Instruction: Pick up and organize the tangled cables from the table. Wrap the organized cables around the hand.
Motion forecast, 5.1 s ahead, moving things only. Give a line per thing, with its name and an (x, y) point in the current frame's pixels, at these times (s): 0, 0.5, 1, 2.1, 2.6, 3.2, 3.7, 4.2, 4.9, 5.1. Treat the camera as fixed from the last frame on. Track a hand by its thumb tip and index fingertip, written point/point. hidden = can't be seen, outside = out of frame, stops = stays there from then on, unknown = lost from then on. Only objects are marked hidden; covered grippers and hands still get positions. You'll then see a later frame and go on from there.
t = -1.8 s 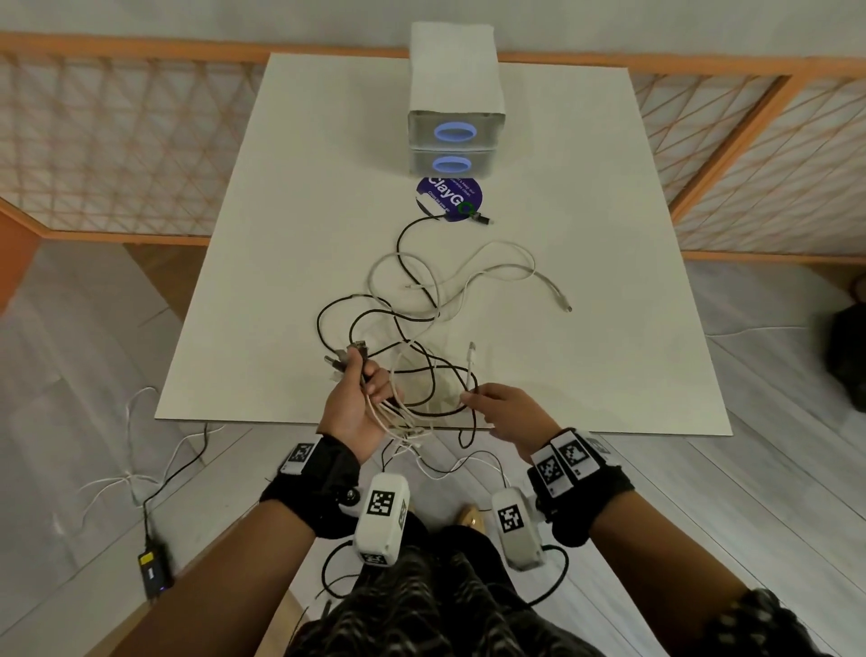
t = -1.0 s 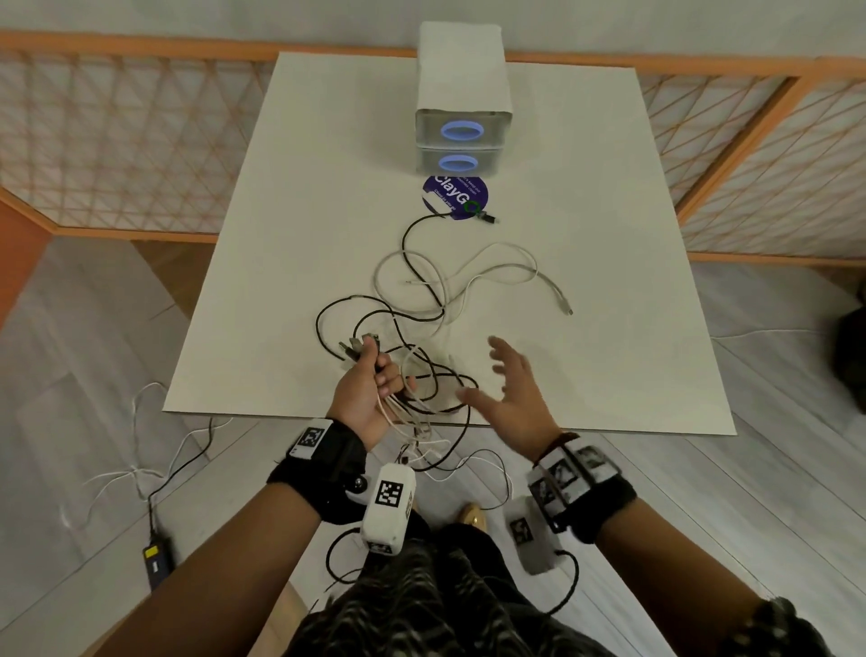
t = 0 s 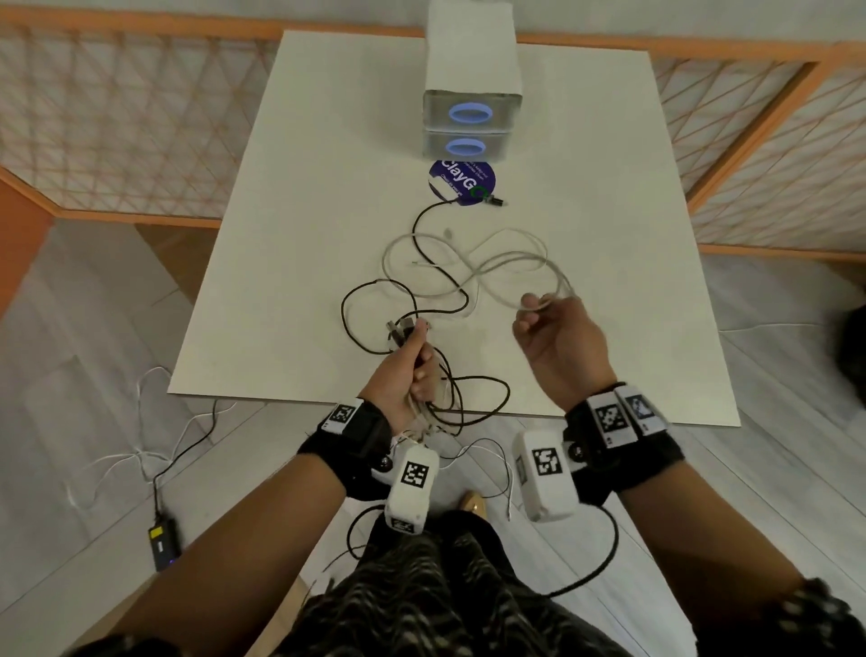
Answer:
bundle of black and white cables: (426, 325) (440, 329) (405, 355) (406, 379) (428, 403) (430, 399) (447, 391) (441, 392) (447, 388) (456, 383)
left hand: (417, 316)/(422, 358) (465, 328)/(460, 357) (402, 323)/(380, 356) (412, 283)/(389, 323) (457, 339)/(432, 378) (470, 313)/(435, 355) (493, 326)/(467, 369) (460, 349)/(450, 385) (466, 359)/(475, 372) (479, 366)/(490, 370)
right hand: (543, 307)/(547, 303) (486, 381)/(483, 378) (433, 359)/(432, 345) (488, 471)/(475, 460) (477, 355)/(446, 310) (490, 516)/(454, 467) (431, 406)/(428, 407) (438, 435)/(438, 438) (454, 346)/(479, 325) (458, 356)/(474, 356)

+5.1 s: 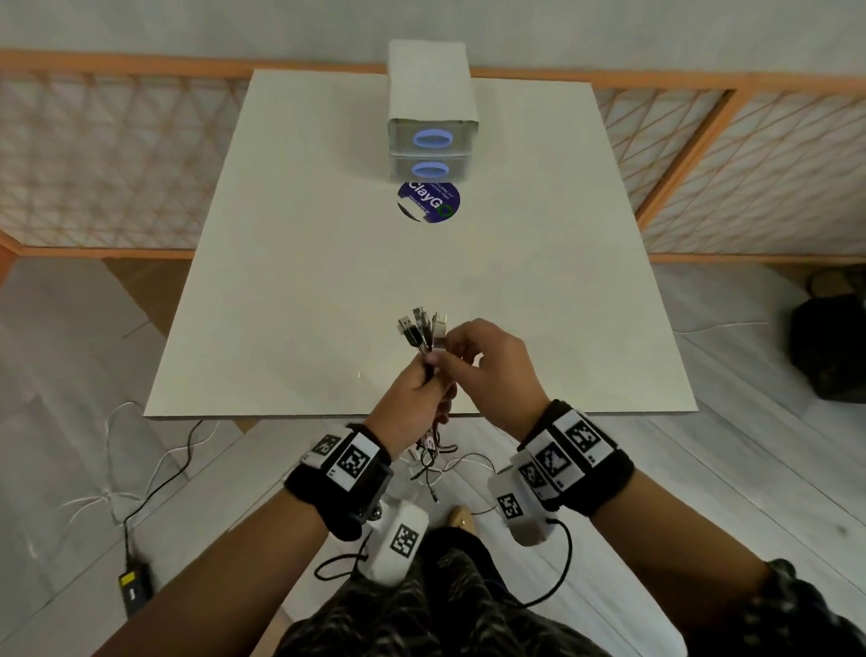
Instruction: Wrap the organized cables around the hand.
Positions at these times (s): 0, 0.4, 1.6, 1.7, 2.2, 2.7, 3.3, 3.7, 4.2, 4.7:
bundle of black and white cables: (430, 379) (437, 373) (410, 366) (416, 367) (394, 350) (411, 360) (406, 351) (393, 348) (412, 342) (385, 325)
left hand: (451, 363)/(461, 366) (469, 366)/(468, 379) (402, 309)/(409, 332) (406, 310)/(415, 331) (381, 261)/(388, 286) (421, 281)/(425, 306) (404, 291)/(411, 326) (381, 233)/(387, 280) (418, 266)/(418, 307) (371, 187)/(378, 242)
right hand: (431, 352)/(446, 353) (405, 356)/(444, 283) (423, 444)/(432, 456) (406, 428)/(419, 448) (480, 500)/(485, 516) (416, 389)/(419, 350) (406, 396)/(406, 405) (458, 499)/(458, 444) (383, 426)/(387, 422) (489, 507)/(480, 454)

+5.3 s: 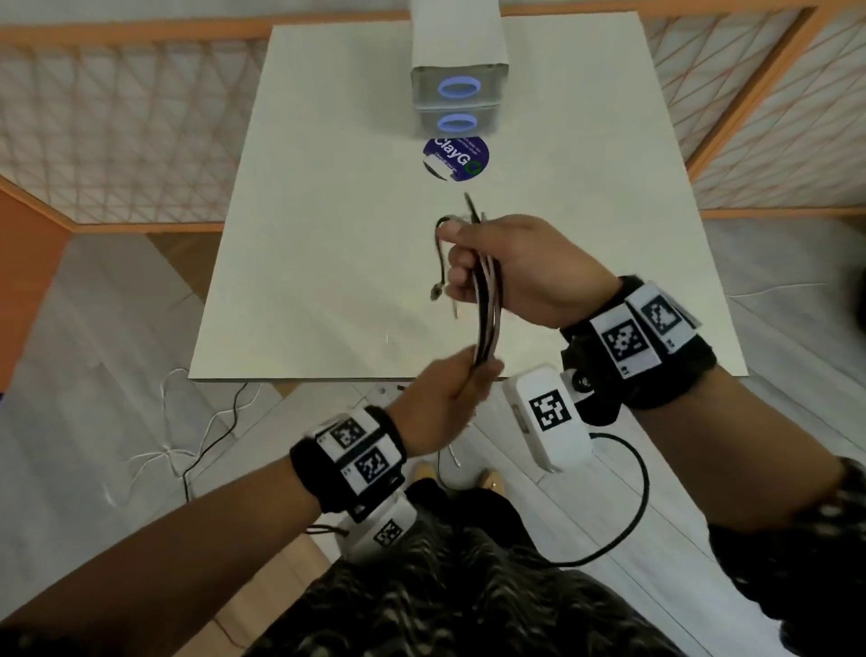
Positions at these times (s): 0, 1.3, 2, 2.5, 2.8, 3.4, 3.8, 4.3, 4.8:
bundle of black and white cables: (484, 312) (450, 330) (461, 333) (460, 344) (440, 319) (462, 324) (457, 302) (466, 289) (451, 286)
left hand: (498, 359)/(489, 387) (471, 325)/(476, 329) (490, 336)/(484, 329) (485, 328)/(483, 337) (469, 277)/(448, 271) (472, 302)/(459, 331) (442, 222)/(458, 250) (446, 215)/(466, 210) (450, 226)/(429, 199)
right hand: (443, 224)/(449, 237) (457, 300)/(447, 289) (446, 316)/(457, 244) (451, 299)/(442, 296) (431, 367)/(445, 307) (467, 272)/(446, 274) (485, 266)/(456, 286) (496, 251)/(480, 264) (480, 312)/(461, 314)

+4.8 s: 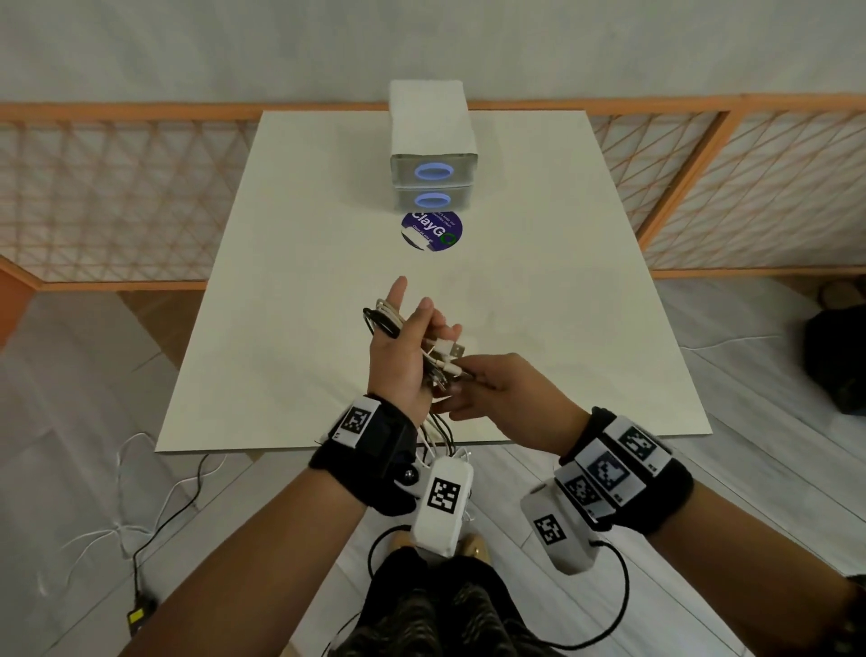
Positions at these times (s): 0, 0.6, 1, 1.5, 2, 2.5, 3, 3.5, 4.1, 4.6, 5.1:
bundle of black and white cables: (430, 359) (417, 370) (441, 410) (435, 402) (412, 387) (397, 366) (398, 371) (407, 421) (396, 417) (375, 401) (399, 441)
left hand: (429, 303)/(409, 277) (399, 309)/(410, 343) (490, 399)/(454, 429) (456, 394)/(459, 423) (432, 344)/(439, 269) (400, 363)/(365, 264) (433, 346)/(387, 253) (441, 465)/(472, 431) (405, 414)/(396, 320) (393, 381)/(356, 331) (457, 440)/(453, 438)
right hand: (459, 384)/(441, 386) (439, 379)/(446, 401) (459, 403)/(413, 353) (443, 369)/(433, 349) (423, 357)/(408, 341) (405, 352)/(398, 370) (419, 397)/(408, 404) (427, 383)/(398, 373) (417, 430)/(417, 436) (413, 409)/(424, 427) (424, 441)/(406, 416)

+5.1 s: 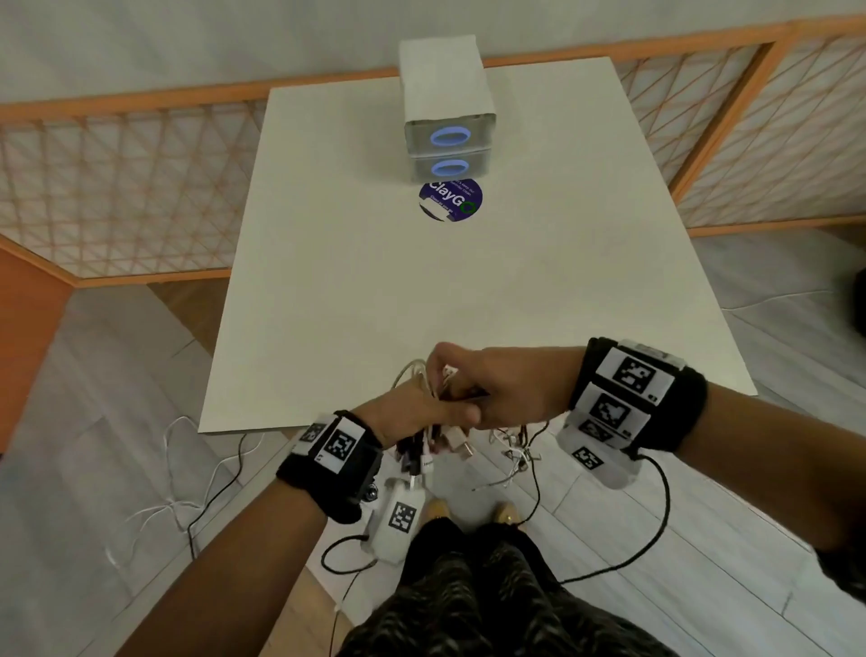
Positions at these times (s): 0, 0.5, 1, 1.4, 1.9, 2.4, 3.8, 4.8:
bundle of black and white cables: (433, 413) (450, 405) (450, 405) (372, 393) (408, 418) (424, 391) (434, 431) (330, 358)
left hand: (491, 410)/(487, 408) (490, 428)/(501, 429) (490, 408)/(538, 368) (372, 364)/(369, 315) (457, 448)/(465, 392) (423, 371)/(454, 357) (474, 437)/(474, 426) (331, 309)/(328, 306)
right hand: (458, 412)/(438, 388) (474, 375)/(431, 347) (454, 399)/(437, 378) (449, 438)/(442, 439) (447, 408)/(426, 405) (453, 353)/(448, 364) (442, 397)/(417, 401) (468, 419)/(452, 401)

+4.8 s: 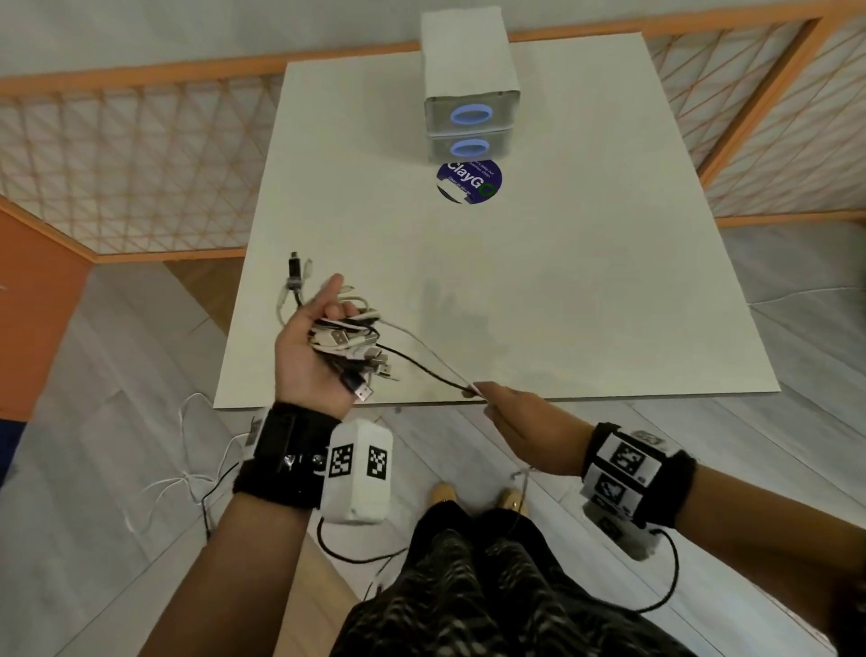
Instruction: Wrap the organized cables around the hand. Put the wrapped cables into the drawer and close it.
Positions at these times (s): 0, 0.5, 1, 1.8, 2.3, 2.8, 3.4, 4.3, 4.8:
bundle of black and white cables: (345, 339) (445, 395) (444, 368) (413, 386) (460, 393) (466, 427) (503, 299) (494, 280) (418, 304)
left hand: (347, 289)/(344, 285) (444, 342)/(478, 383) (452, 358)/(444, 368) (439, 341)/(457, 371) (460, 398)/(454, 401) (494, 438)/(487, 443) (370, 247)/(375, 236) (504, 262)/(512, 267) (426, 303)/(438, 291)
right hand: (482, 405)/(465, 386) (450, 350)/(416, 342) (451, 303)/(436, 287) (483, 379)/(446, 382) (442, 319)/(441, 258) (469, 437)/(436, 375) (530, 297)/(520, 285) (489, 286)/(481, 296) (476, 304)/(473, 306)

